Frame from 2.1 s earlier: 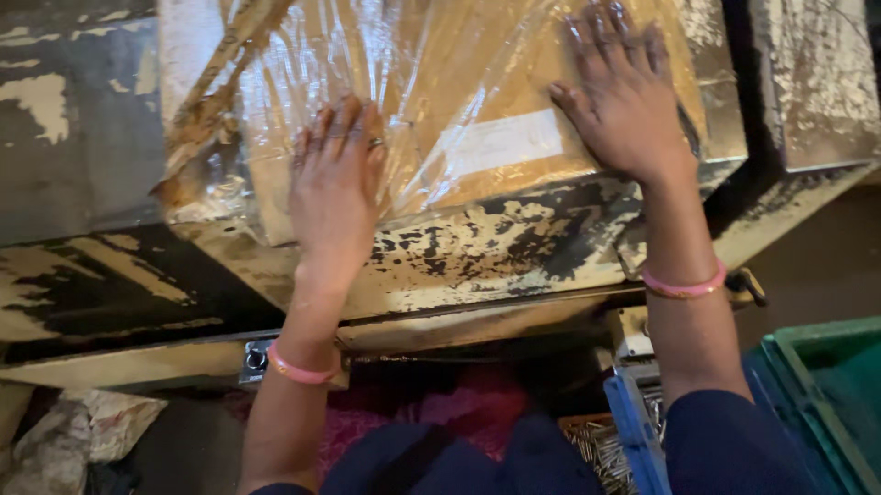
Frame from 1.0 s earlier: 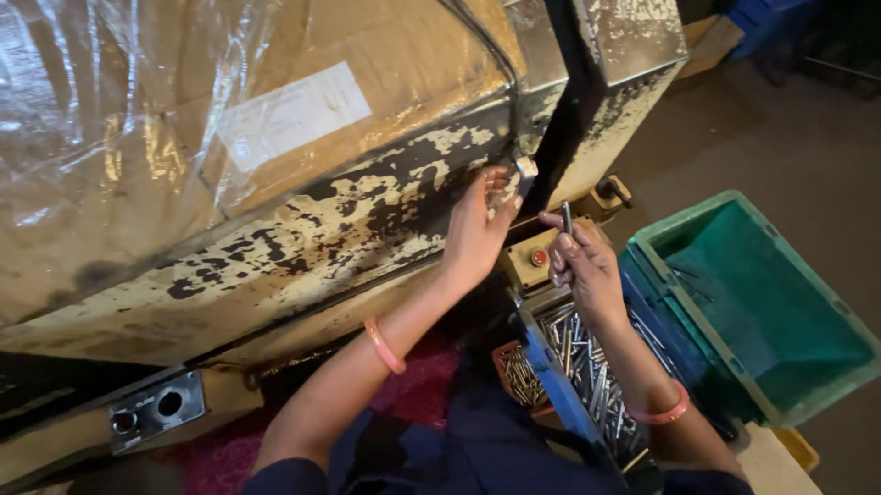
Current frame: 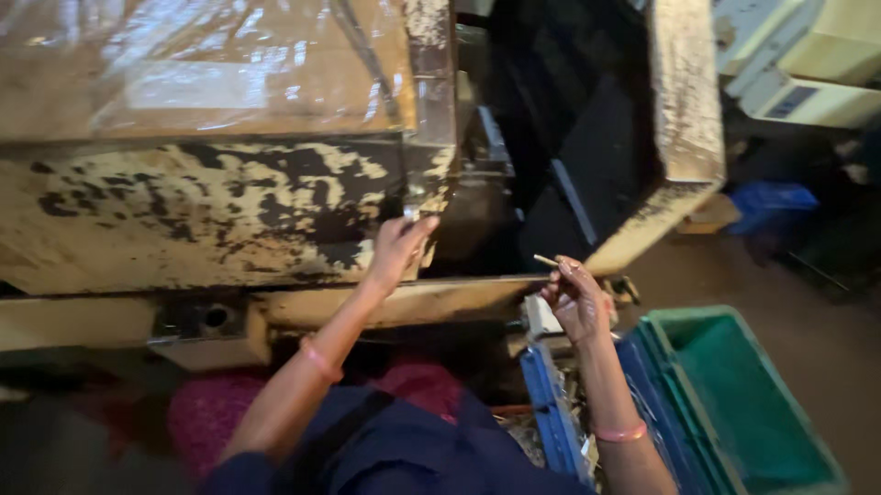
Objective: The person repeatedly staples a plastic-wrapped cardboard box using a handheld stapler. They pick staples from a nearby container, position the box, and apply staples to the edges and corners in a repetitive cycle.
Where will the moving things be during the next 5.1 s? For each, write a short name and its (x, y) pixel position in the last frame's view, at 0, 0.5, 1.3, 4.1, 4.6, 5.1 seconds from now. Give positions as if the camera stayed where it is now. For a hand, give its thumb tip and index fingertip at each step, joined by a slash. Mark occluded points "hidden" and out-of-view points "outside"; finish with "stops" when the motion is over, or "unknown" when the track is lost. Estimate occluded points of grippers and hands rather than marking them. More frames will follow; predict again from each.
sliding machine door topped with plastic-wrapped cardboard: (172, 94) outside outside (40, 44) (40, 44) (3, 73)
slim steel pin: (551, 263) (396, 130) hidden hidden hidden (385, 54)
slim steel pin: hidden (378, 51) (378, 51) hidden hidden (421, 157)
black rotary switch knob: (159, 319) (159, 319) (159, 319) (169, 320) (173, 307) (173, 307)
left hand: (431, 223)/(425, 240) (307, 223)/(301, 249) (309, 254)/(307, 269) (197, 312)/(175, 316) (285, 266)/(265, 240) (315, 258)/(261, 239)
right hand: (567, 267)/(561, 262) (415, 137)/(407, 130) (403, 32)/(403, 32) unknown

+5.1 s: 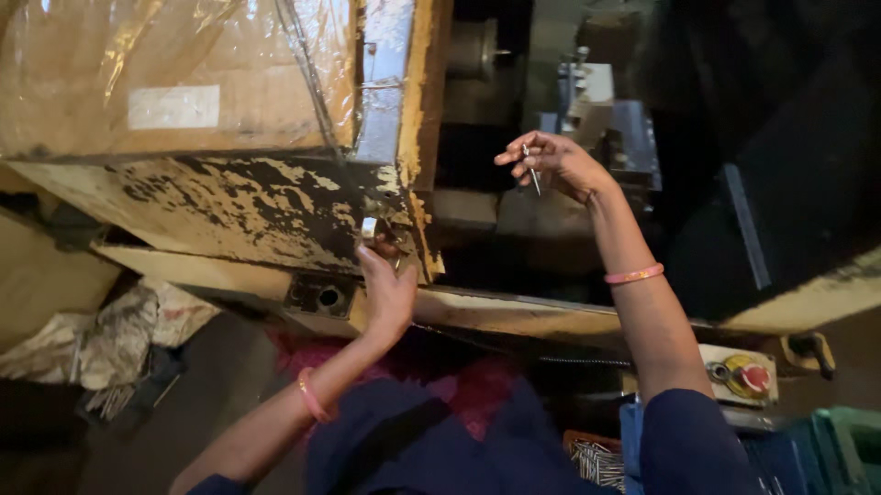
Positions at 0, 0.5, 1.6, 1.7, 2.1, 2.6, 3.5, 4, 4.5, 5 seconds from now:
sliding machine door topped with plastic-wrapped cardboard: (162, 113) (336, 152) (547, 137) stops
slim steel pin: (531, 169) (650, 266) hidden hidden hidden hidden hidden hidden hidden hidden
slim steel pin: hidden hidden hidden hidden hidden (518, 344) (419, 80) (421, 82) (424, 86) hidden
left hand: (411, 265)/(366, 240) (529, 320)/(488, 267) (680, 414)/(690, 334) (654, 435)/(666, 368) (632, 447)/(654, 452) (531, 358)/(538, 354) (414, 93)/(406, 38) (413, 97)/(406, 40) (424, 93)/(405, 39) (432, 88)/(431, 43)
right hand: (526, 162)/(511, 146) (641, 256)/(618, 238) outside outside (699, 428)/(693, 404) (716, 424)/(700, 391) (695, 75)/(737, 4) (689, 73)/(729, 4) stops

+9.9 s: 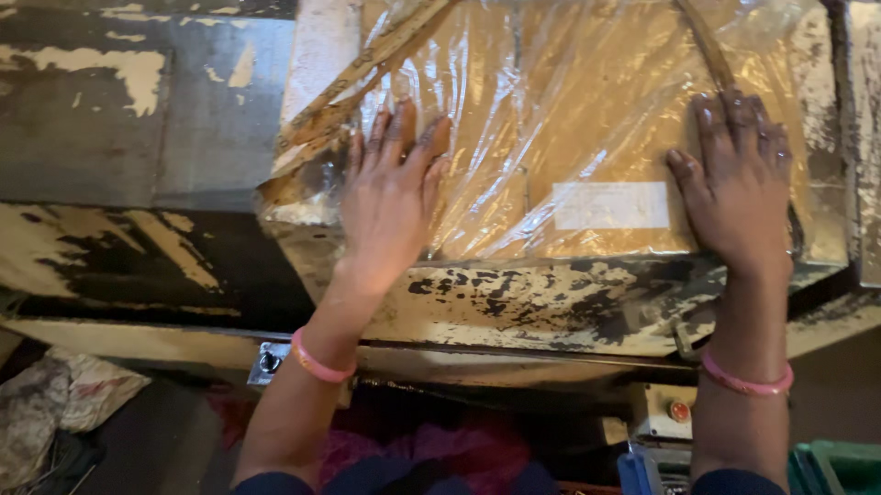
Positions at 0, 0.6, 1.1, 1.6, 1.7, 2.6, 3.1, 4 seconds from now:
sliding machine door topped with plastic-wrapped cardboard: (566, 210) (566, 210) (566, 210) (566, 210) (554, 224) (288, 198) (150, 195) (125, 209)
slim steel pin: hidden hidden hidden (771, 408) (796, 416) (676, 377) (523, 227) (501, 139)
left hand: (440, 162)/(439, 116) (407, 181)/(419, 150) (562, 324)/(595, 298) (712, 363)/(714, 338) (731, 367)/(722, 349) (519, 319)/(515, 331) (388, 316)/(387, 338) (380, 353)/(383, 363)
right hand: (673, 153)/(703, 96) (668, 174)/(705, 113) (659, 344)/(691, 303) (747, 404)/(730, 395) (767, 408)/(749, 399) (687, 354)/(664, 362) (531, 221)/(522, 214) (492, 106)/(497, 100)

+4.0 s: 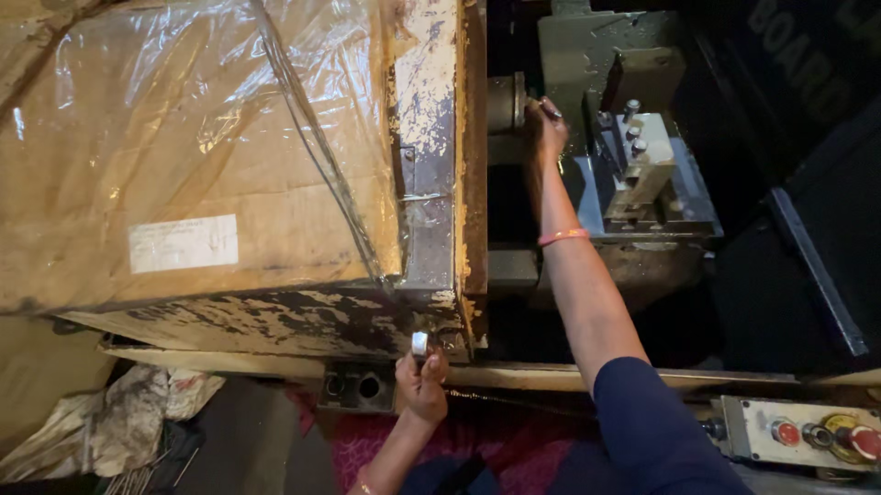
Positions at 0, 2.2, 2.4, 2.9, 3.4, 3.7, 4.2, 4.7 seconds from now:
sliding machine door topped with plastic-wrapped cardboard: (165, 247) (174, 229) (174, 229) (174, 229) (174, 229) (175, 226) (328, 240) (421, 267)
left hand: (433, 355)/(437, 363) (344, 386)/(346, 387) (338, 393)/(323, 381) (343, 372)/(324, 379) (425, 357)/(416, 333) (428, 354)/(442, 327) (409, 349)/(394, 333) (513, 372)/(447, 338)
right hand: (536, 73)/(542, 65) (532, 74)/(520, 83) (526, 71)/(514, 84) (525, 79)/(524, 97) (552, 185)/(519, 167) (561, 200)/(531, 178) (636, 312)/(632, 307) (788, 434)/(799, 428)

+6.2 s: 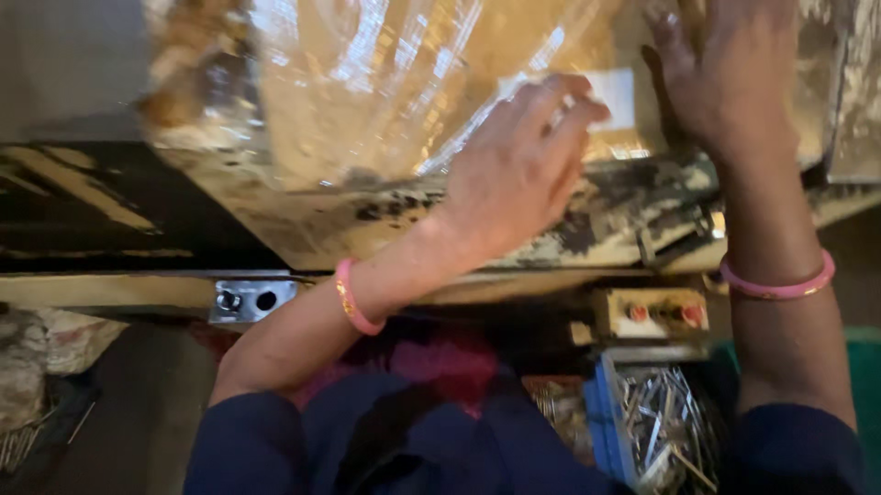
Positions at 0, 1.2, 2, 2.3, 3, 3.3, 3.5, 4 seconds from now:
left hand: (572, 146)/(583, 109) (450, 45)/outside (453, 44)/outside stops

